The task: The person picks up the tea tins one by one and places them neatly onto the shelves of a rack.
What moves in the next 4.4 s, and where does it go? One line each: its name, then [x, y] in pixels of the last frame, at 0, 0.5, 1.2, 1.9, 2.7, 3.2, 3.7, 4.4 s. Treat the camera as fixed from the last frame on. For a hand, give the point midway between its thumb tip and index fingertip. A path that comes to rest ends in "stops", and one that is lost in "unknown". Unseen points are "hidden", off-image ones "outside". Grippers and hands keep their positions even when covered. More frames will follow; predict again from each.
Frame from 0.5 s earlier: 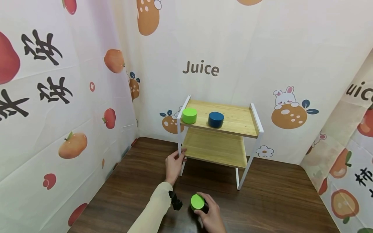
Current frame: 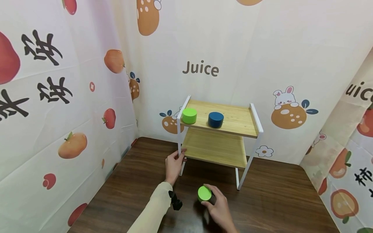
round green tea tin: [205, 194] [215, 179] [228, 152] [244, 123] stops
right hand: [202, 195] [213, 180] [227, 153] [244, 123] [244, 123] [244, 122] [247, 122] [255, 140]

